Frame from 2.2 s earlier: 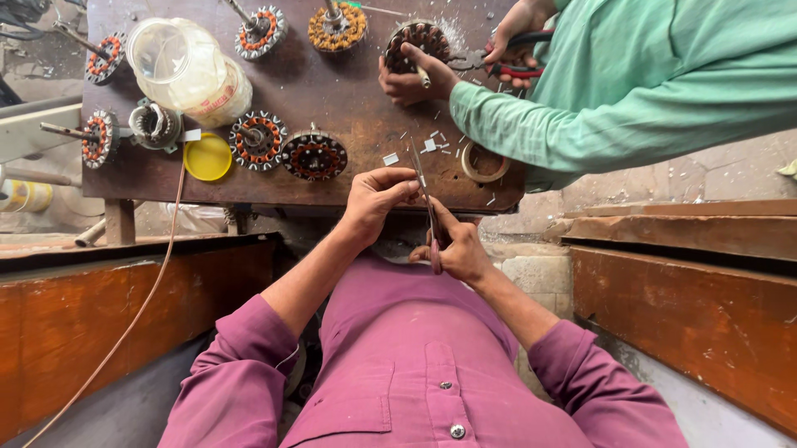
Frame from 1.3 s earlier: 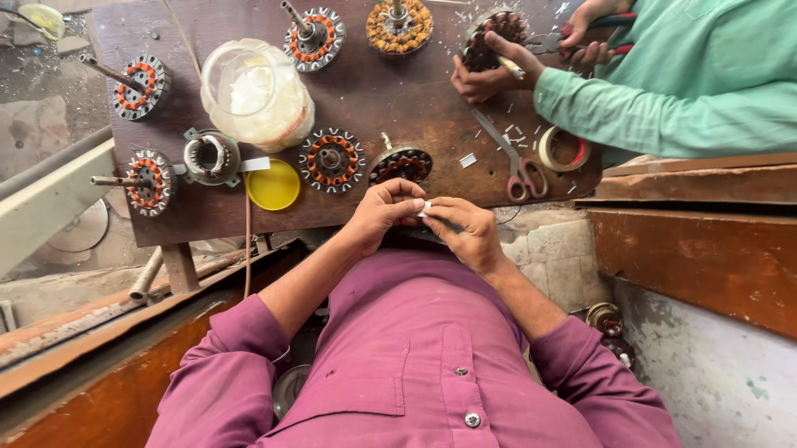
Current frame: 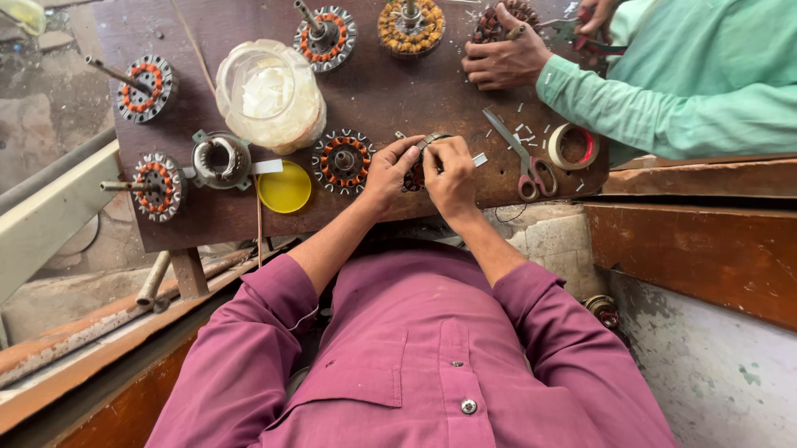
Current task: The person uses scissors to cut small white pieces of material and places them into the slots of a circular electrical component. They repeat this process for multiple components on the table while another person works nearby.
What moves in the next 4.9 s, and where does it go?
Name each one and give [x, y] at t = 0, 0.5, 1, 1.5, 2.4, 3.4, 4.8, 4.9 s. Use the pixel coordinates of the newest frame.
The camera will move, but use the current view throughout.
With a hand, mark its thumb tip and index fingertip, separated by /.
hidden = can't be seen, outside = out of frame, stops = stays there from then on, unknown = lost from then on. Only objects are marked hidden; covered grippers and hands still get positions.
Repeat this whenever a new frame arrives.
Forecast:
scissors with pink-brown handles: [523, 156] [523, 156] [523, 156] [523, 156] [461, 190] [476, 148] stops
dark stator with red-brown windings: [421, 162] [427, 162] [426, 160] [444, 157] [424, 163] stops
small white paper piece: [479, 159] [476, 160] [472, 156] [450, 161] [431, 134] [435, 137] [422, 149] [422, 141]
left hand: [417, 148]/[426, 138] [423, 153]/[417, 141] [418, 152]/[409, 138] [455, 163]/[446, 147] [428, 136]/[428, 125] [432, 147]/[433, 139] [405, 146]/[413, 135] [406, 147]/[413, 134]
right hand: [429, 151]/[432, 149] [471, 148]/[477, 143] [471, 151]/[479, 143] [463, 162]/[457, 157] [461, 218]/[458, 163] [451, 154]/[440, 143] [429, 154]/[430, 148] [429, 147]/[431, 145]

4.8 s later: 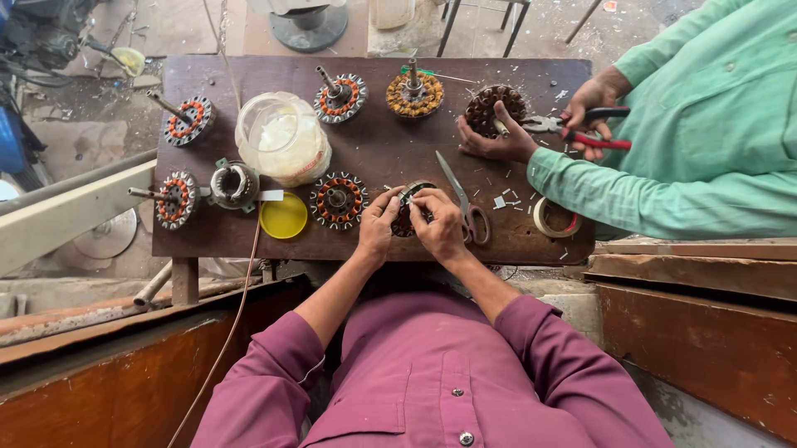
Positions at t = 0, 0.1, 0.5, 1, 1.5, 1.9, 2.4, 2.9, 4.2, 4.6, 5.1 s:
scissors with pink-brown handles: [464, 204] [464, 204] [464, 204] [464, 204] [464, 204] [464, 204] [464, 204] [464, 204] [464, 204] [460, 202] [448, 266]
dark stator with red-brown windings: [411, 208] [409, 208] [394, 214] [407, 226] [394, 219] [402, 209] [400, 197] [389, 200] [394, 215] stops
small white paper piece: hidden hidden hidden hidden hidden hidden hidden hidden [497, 203] [444, 217] [426, 211]
left hand: [396, 197]/[405, 188] [397, 197]/[406, 187] [373, 208]/[383, 201] [375, 197]/[385, 184] [368, 192]/[368, 184] [393, 197]/[389, 177] [411, 186]/[406, 176] [414, 187]/[407, 179] [445, 231]/[442, 219] [443, 219]/[443, 208] [419, 214]/[423, 204]
right hand: [414, 205]/[416, 200] [415, 199]/[417, 197] [406, 207]/[407, 208] [416, 193]/[415, 170] [394, 200]/[402, 188] [397, 201]/[400, 179] [290, 120]/[268, 112] [285, 126]/[278, 126] [492, 186]/[493, 184] [462, 225]/[468, 200] [452, 281]/[446, 232]

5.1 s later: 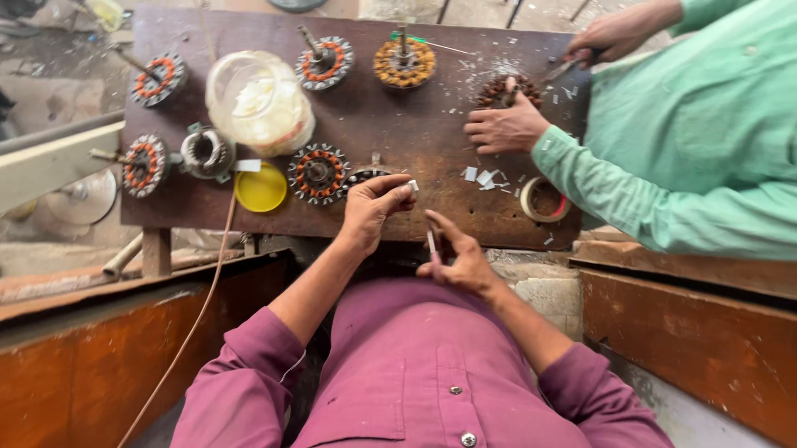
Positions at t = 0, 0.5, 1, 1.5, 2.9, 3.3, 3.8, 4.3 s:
scissors with pink-brown handles: [432, 243] [432, 224] [455, 194] stops
dark stator with red-brown windings: [374, 184] [374, 184] [374, 184] [374, 184] [391, 192] [392, 196] [422, 186] [416, 190]
small white paper piece: [412, 185] [426, 187] [415, 212] [408, 220] [392, 175] hidden hidden hidden
left hand: [405, 188]/[410, 179] [417, 188]/[423, 181] [408, 217]/[409, 209] [405, 229]/[405, 220] [386, 179]/[392, 161] [380, 189]/[385, 173] [396, 162]/[406, 148] [394, 166]/[401, 147]
right hand: [435, 259]/[432, 208] [428, 257]/[438, 200] [429, 223]/[423, 209] [418, 221]/[412, 218] [397, 174]/[399, 173] [392, 194]/[389, 191] [392, 185]/[396, 178] [391, 179]/[395, 175]

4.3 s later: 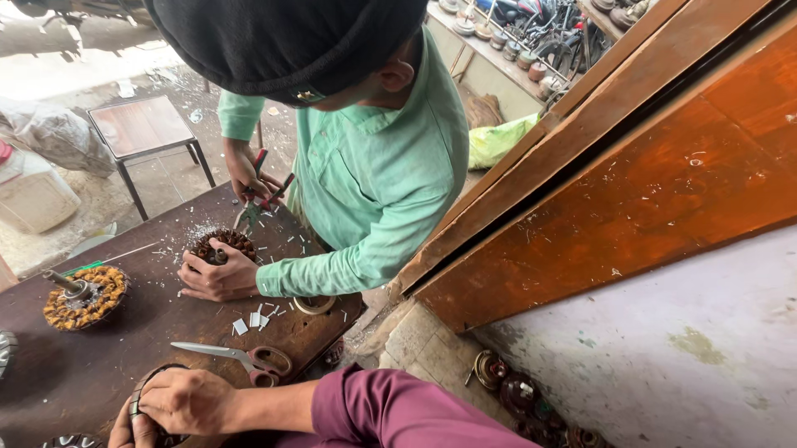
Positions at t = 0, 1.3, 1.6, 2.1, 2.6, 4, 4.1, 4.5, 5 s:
scissors with pink-brown handles: [240, 356] [240, 356] [240, 356] [240, 356] [240, 356] [240, 356] [240, 356] [240, 356] [219, 355]
dark stator with red-brown windings: [159, 403] [194, 416] [196, 415] [205, 418] [203, 407] [183, 392] [180, 391] [167, 397] [160, 404]
small white paper piece: [239, 326] [239, 326] [239, 326] [239, 326] [239, 326] [239, 326] [239, 326] [233, 324] [148, 373]
left hand: [135, 393]/[133, 368] [188, 408]/[180, 390] [193, 422]/[185, 408] [202, 411]/[200, 397] [204, 414]/[196, 396] [171, 404]/[166, 391] [165, 403]/[161, 391] [131, 412]/[130, 394] [143, 381]/[137, 370]
right hand: [134, 412]/[138, 404] [202, 407]/[190, 384] [204, 403]/[194, 388] [210, 399]/[193, 386] [220, 397]/[205, 379] [186, 395]/[170, 385] [184, 393]/[165, 380] [226, 328]/[221, 315] [227, 364]/[219, 342]

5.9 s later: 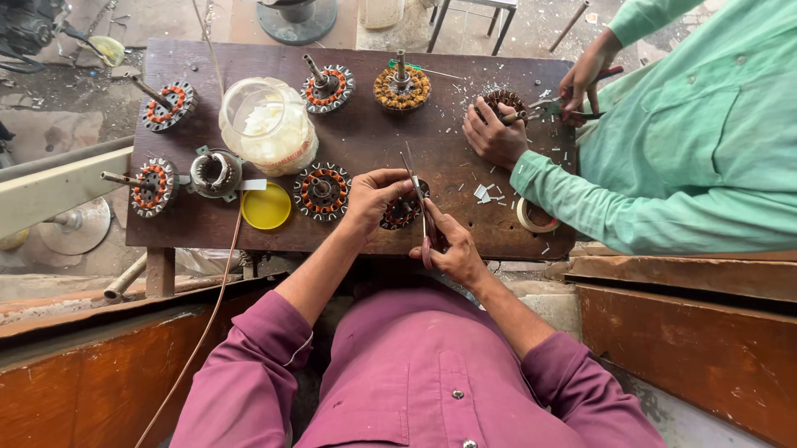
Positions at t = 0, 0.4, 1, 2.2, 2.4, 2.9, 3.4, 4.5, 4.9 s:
scissors with pink-brown handles: [421, 207] [423, 209] [433, 195] [458, 206] stops
dark stator with red-brown windings: [402, 204] [402, 204] [402, 204] [400, 204] [399, 206] [398, 200] [400, 202] [415, 227] [416, 222]
left hand: [408, 182]/[411, 173] [408, 184]/[410, 176] [407, 184]/[409, 174] [391, 189]/[400, 178] [390, 192]/[402, 183] [388, 191]/[396, 180] [394, 194]/[405, 182] [411, 236]/[413, 207] [410, 228]/[416, 210]
right hand: [424, 245]/[426, 197] [428, 245]/[427, 201] [436, 231]/[443, 192] [414, 191]/[415, 189] [411, 189]/[412, 189] [400, 188]/[404, 189] [408, 195]/[415, 178] [429, 231]/[429, 215] [422, 224]/[426, 205]

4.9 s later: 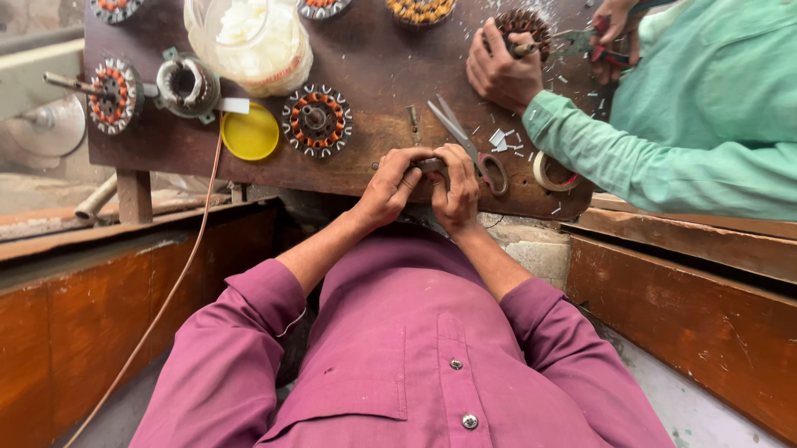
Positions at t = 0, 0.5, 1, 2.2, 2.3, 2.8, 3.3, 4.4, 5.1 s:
scissors with pink-brown handles: [470, 146] [470, 146] [469, 146] [438, 160] [459, 131] [486, 150] stops
dark stator with red-brown windings: [426, 167] [414, 138] stops
small white paper piece: [497, 137] [496, 136] [411, 105] [428, 116] [429, 116] [429, 129] [434, 113] hidden hidden
left hand: [417, 171]/[426, 151] [393, 120]/[402, 108] [411, 105]/[415, 93] [419, 119]/[423, 108] [421, 122]/[424, 109] [421, 134]/[423, 126] [409, 122]/[413, 110] [395, 118]/[409, 105] [405, 140]/[417, 123]
right hand: [432, 167]/[439, 145] [490, 135]/[496, 128] [465, 167]/[474, 131] [436, 182]/[444, 137] [455, 170]/[460, 132] [437, 137]/[430, 126] [436, 123]/[437, 121] [413, 126]/[416, 121] [425, 141]/[426, 114]

